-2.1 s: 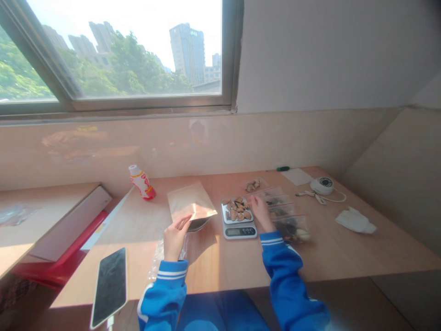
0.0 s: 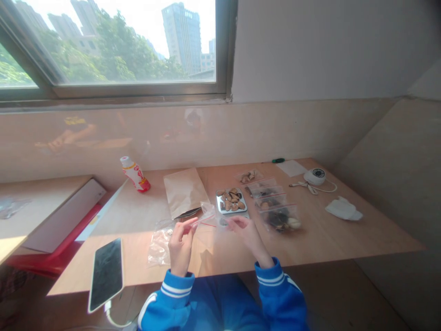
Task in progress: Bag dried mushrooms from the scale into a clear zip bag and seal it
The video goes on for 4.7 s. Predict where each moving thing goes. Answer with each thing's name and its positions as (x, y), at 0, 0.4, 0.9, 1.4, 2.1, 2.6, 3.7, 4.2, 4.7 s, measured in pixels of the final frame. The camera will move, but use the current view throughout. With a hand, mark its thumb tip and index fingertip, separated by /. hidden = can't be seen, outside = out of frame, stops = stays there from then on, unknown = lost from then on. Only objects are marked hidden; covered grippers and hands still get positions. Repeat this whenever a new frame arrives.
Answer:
clear zip bag with red seal: (210, 219) (206, 219) (208, 224) (216, 227) (209, 228) (207, 229) (203, 232) (206, 231) hidden
pile of dried mushroom slices: (232, 200) (232, 200) (232, 200) (232, 200) (232, 200) (230, 196) (231, 198) (223, 200) (228, 200)
left hand: (196, 227)/(197, 220) (199, 222)/(198, 217) (201, 221)/(202, 221) (208, 222)/(208, 220) (200, 226)/(199, 224) (198, 226)/(198, 225) (193, 227)/(193, 227) (198, 229)/(195, 227) unknown
right hand: (227, 221)/(225, 223) (239, 205)/(241, 201) (242, 204)/(239, 202) (221, 206)/(217, 199) (221, 209)/(220, 201) (232, 204)/(228, 201) (235, 197)/(233, 192) (218, 207)/(213, 200) (219, 219)/(210, 217)

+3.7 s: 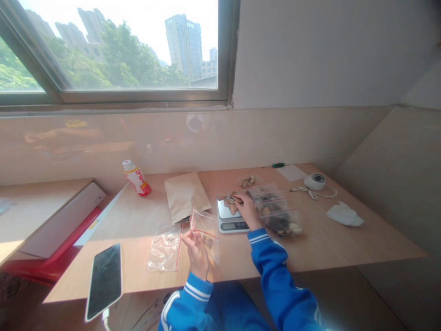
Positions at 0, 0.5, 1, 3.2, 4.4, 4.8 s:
pile of dried mushroom slices: (232, 202) (225, 204) (230, 204) (207, 247) stops
right hand: (236, 201)/(234, 196) (220, 212)/(215, 204) (221, 224)/(212, 222) (227, 197)/(225, 195) (199, 220)/(194, 215) (223, 201)/(220, 196)

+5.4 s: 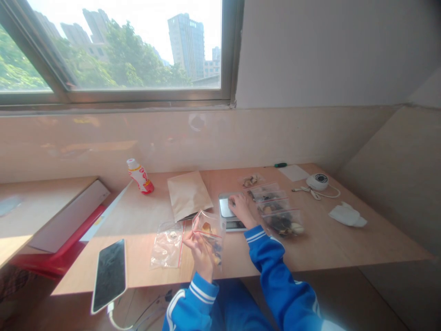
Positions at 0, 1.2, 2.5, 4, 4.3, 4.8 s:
clear zip bag with red seal: (209, 236) (211, 234) (237, 227) (235, 232) stops
pile of dried mushroom slices: (211, 245) (211, 243) (236, 235) (235, 240) stops
left hand: (196, 234)/(195, 235) (198, 235)/(197, 226) (211, 219)/(213, 219) (215, 225)/(211, 224) (217, 227)/(212, 225) (219, 226)/(217, 223)
right hand: (232, 203)/(229, 201) (216, 234)/(222, 212) (260, 213)/(255, 213) (256, 218)/(251, 218) stops

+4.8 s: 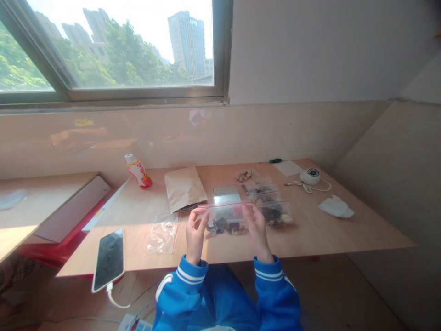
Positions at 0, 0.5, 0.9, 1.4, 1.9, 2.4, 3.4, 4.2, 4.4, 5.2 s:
left hand: (208, 213)/(206, 211) (209, 213)/(208, 212) (210, 213)/(209, 214) (211, 215)/(210, 215) (213, 216)/(212, 217) (219, 219)/(220, 220) stops
right hand: (242, 206)/(239, 205) (236, 210)/(234, 209) (237, 210)/(236, 209) (234, 213)/(230, 211) (233, 213)/(232, 213) (232, 217)/(227, 214) (228, 216)/(228, 215) (228, 216)/(226, 215) (225, 216)/(224, 217) (222, 216)/(221, 217)

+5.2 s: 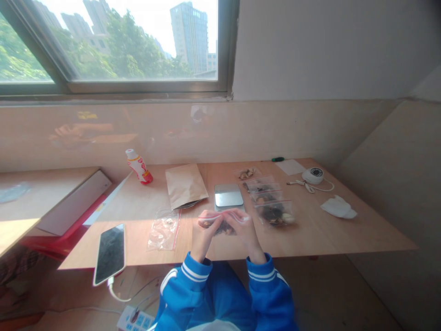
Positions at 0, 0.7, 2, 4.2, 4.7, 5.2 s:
brown kraft paper pouch: (187, 187) (187, 187) (187, 187) (194, 194) stops
clear zip bag with red seal: (225, 222) (235, 223) (279, 224) (271, 211) stops
pile of dried mushroom slices: (225, 228) (233, 228) (280, 231) (271, 214) stops
left hand: (222, 216)/(222, 216) (216, 209)/(224, 217) (187, 205)/(185, 195) (194, 204)/(198, 196) (193, 198)/(196, 192) (191, 196)/(195, 191)
right hand: (224, 214)/(223, 215) (241, 210)/(233, 211) (274, 218)/(283, 213) (198, 208)/(193, 210) (199, 209)/(189, 210) (202, 209)/(194, 209)

